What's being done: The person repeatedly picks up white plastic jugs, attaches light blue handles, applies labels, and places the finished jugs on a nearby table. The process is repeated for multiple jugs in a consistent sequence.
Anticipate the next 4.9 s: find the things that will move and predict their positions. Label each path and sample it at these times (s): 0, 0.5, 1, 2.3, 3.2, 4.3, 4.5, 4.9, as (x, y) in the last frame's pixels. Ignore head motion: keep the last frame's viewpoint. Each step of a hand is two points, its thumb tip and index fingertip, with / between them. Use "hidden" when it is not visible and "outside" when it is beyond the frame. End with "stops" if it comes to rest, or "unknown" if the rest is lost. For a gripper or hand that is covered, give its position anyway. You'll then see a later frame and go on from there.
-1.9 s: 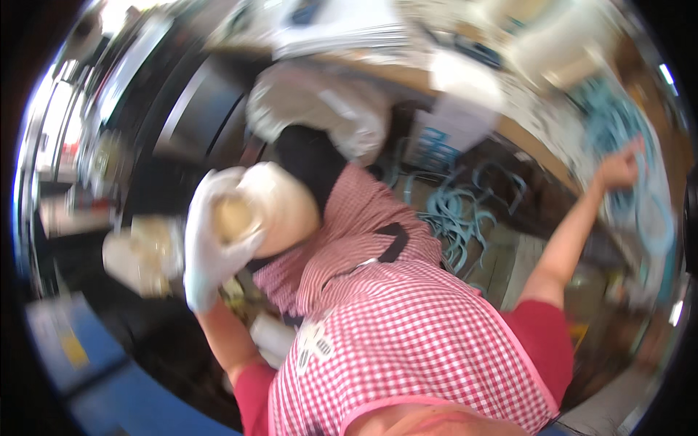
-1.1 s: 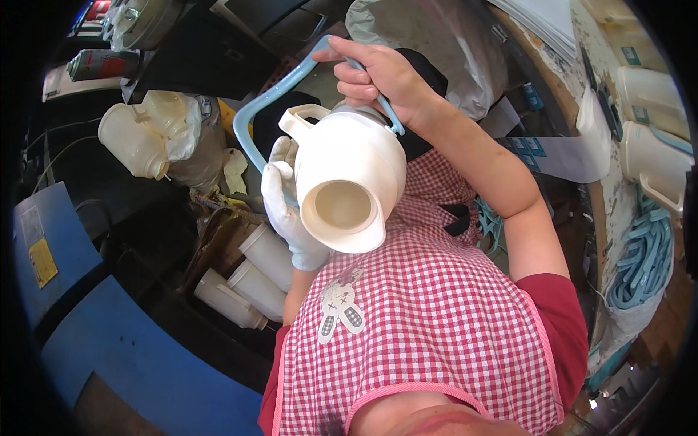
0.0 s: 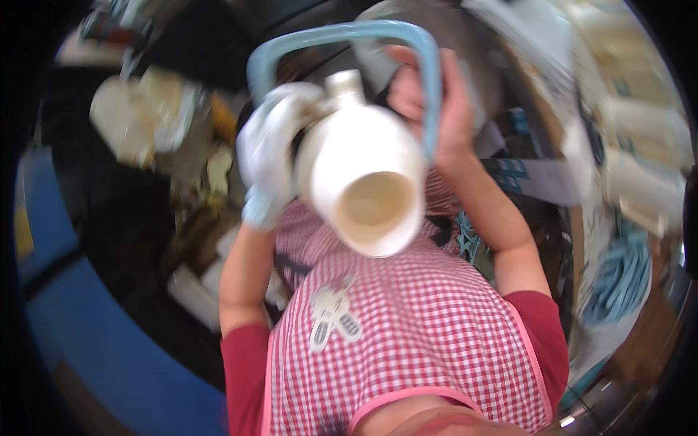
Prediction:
white plastic jug: (365, 174) (596, 105) (620, 83) (632, 81) stops
light blue handle: (344, 32) (604, 71) (620, 51) (634, 51) stops
white paper sheet: (529, 33) (529, 33) (529, 33) outside hidden hidden hidden hidden
blue utility knife: outside outside outside (549, 35) (560, 39) stops
white plastic jug: hidden hidden hidden hidden hidden (195, 167) (365, 128) (403, 170)
left hand: (301, 116)/(311, 102) (135, 140)/(191, 87) (340, 67)/(363, 74) outside unknown
right hand: (438, 56)/(389, 49) (656, 166)/(647, 149) (632, 90)/(642, 107) (539, 28)/(546, 20) outside (351, 22)/(311, 49) outside (402, 86)/(410, 68)

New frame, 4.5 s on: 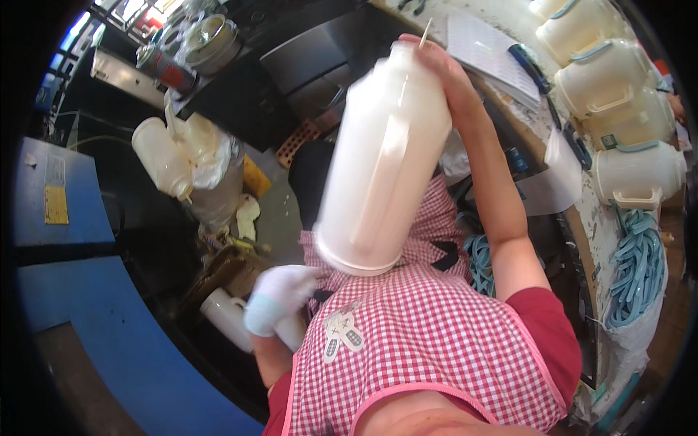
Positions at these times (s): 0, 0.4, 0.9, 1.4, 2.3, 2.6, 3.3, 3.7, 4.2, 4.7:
white plastic jug: (382, 163) (395, 184) (389, 175) (222, 184) (268, 184) (291, 177) (303, 180) (308, 186) (270, 186) (381, 190)
white plastic scrap piece: (424, 35) (452, 13) outside hidden hidden hidden hidden hidden hidden hidden
left hand: (320, 272)/(322, 254) (384, 78)/(412, 86) (411, 137)/(401, 93) (145, 202)/(130, 169) (305, 174)/(262, 141) (331, 182)/(288, 140) (341, 193)/(303, 149) (345, 193)/(317, 153) (320, 197)/(298, 141) (383, 85)/(364, 72)
right hand: (413, 54)/(392, 51) (402, 120)/(407, 110) outside (392, 113)/(391, 112) (420, 122)/(422, 120) (440, 128)/(439, 126) (353, 187)/(325, 156) (337, 203)/(319, 193) (400, 225)/(387, 215) (580, 160)/(590, 151)

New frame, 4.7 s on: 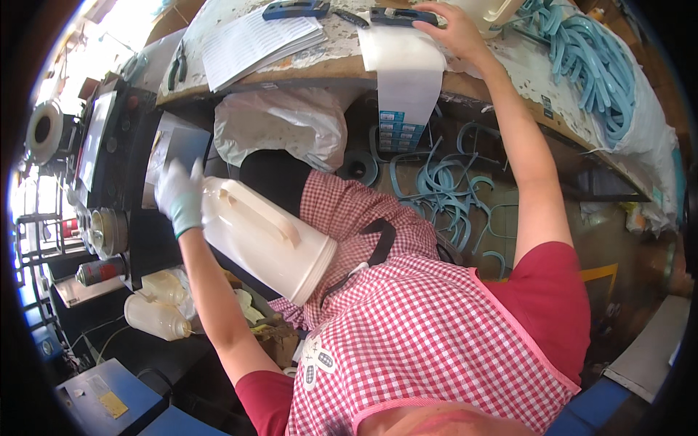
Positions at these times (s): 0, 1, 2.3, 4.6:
white plastic jug: (262, 238) (262, 238) (261, 257) (272, 246)
strip of teal labels: (407, 85) (401, 74) (410, 62) (410, 62)
left hand: (204, 161)/(189, 164) (368, 24)/(364, 12) (191, 240)/(221, 241) (196, 188)/(207, 197)
right hand: (416, 26)/(419, 7) (408, 32)/(408, 11) (323, 251)/(315, 238) (248, 52)/(257, 43)

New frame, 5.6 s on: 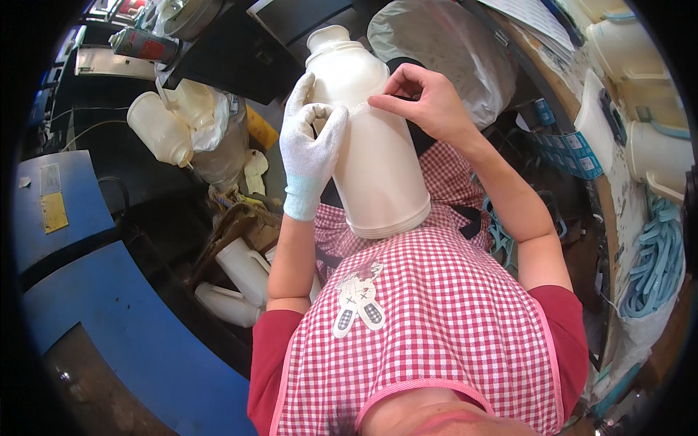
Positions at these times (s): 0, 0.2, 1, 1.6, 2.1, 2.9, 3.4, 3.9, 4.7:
white plastic jug: (365, 136) (368, 139) (381, 152) (339, 144) (278, 29) hidden hidden hidden hidden
white plastic jug: hidden hidden hidden hidden hidden outside (404, 56) (349, 20) (460, 110)
left hand: (339, 111)/(336, 112) (343, 112)/(331, 115) (377, 56)/(330, 34) (297, 34)/(278, 30) (280, 173)/(290, 137) unknown
right hand: (375, 102)/(388, 97) (371, 105)/(386, 97) (364, 111)/(393, 109) (548, 49)/(551, 51) outside unknown

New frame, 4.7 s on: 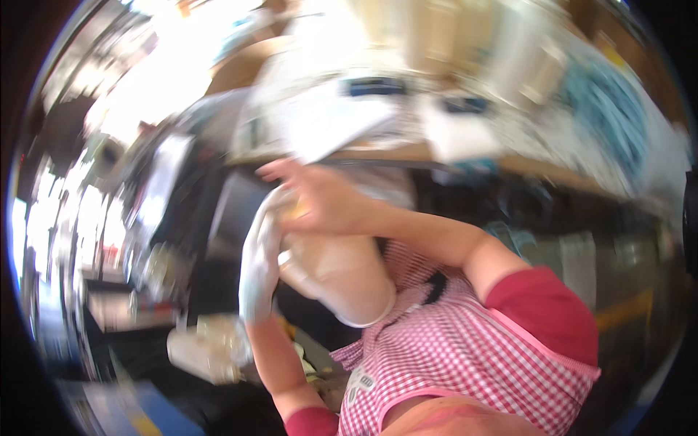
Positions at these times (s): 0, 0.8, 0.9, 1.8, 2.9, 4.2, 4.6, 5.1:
white plastic jug: (336, 267) (324, 280) (321, 282) (327, 284) (311, 312) (331, 308) (334, 310) (319, 269)
light blue handle: hidden hidden hidden (639, 92) (451, 89) (271, 271) (283, 258) (231, 284)
left hand: (263, 213)/(266, 186) (264, 284)/(266, 277) (262, 283)/(265, 279) (278, 279)/(274, 291) (238, 285)/(264, 254) (269, 323)/(274, 297) (291, 302)/(292, 285) (212, 301)/(204, 278)
right hand: (277, 227)/(269, 168) (597, 97)/(597, 94) (597, 93)/(598, 91) (630, 104)/(636, 111) (437, 106)/(418, 105) (309, 238)/(300, 247) (310, 237)/(300, 246) (291, 214)/(284, 224)

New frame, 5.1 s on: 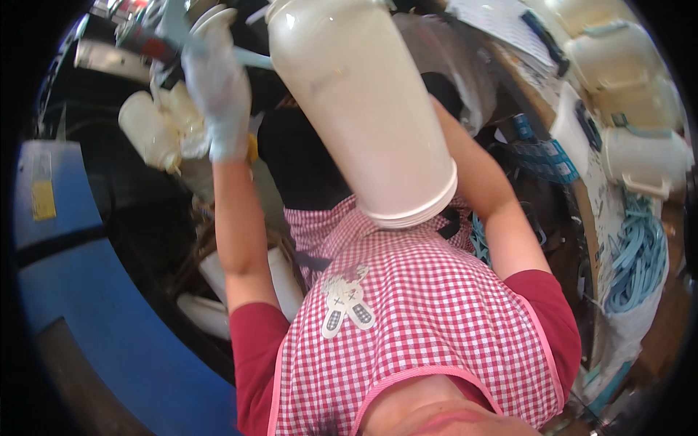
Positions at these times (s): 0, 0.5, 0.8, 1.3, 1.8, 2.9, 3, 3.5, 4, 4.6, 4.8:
white plastic jug: (365, 109) (587, 10) outside hidden hidden hidden hidden hidden hidden outside outside
light blue handle: (253, 59) outside hidden hidden hidden hidden hidden hidden hidden hidden hidden
white plastic jug: hidden hidden hidden (228, 283) (199, 163) (348, 129) (351, 130) (350, 139) (352, 141) (354, 137) (335, 138)
teal barcode label: hidden hidden hidden hidden hidden (562, 168) (507, 186) (385, 167) (380, 172) (388, 204) (382, 206)
left hand: (231, 47)/(242, 21) (287, 110)/(298, 90) (253, 170)/(244, 164) (266, 284)/(253, 276) (240, 227)/(232, 220) (398, 184)/(388, 179) (394, 182)/(390, 172) (390, 170)/(391, 151) (399, 184)/(395, 160) (318, 250)/(324, 242) (232, 109)/(256, 104)
right hand: (386, 40)/(365, 44) (603, 29)/(594, 23) outside (576, 95)/(577, 97) (567, 177)/(572, 181) (551, 180)/(555, 184) (506, 199)/(512, 202) (394, 161)/(395, 147) (394, 164)/(397, 153) (323, 40)/(321, 52) (290, 58)/(291, 70)

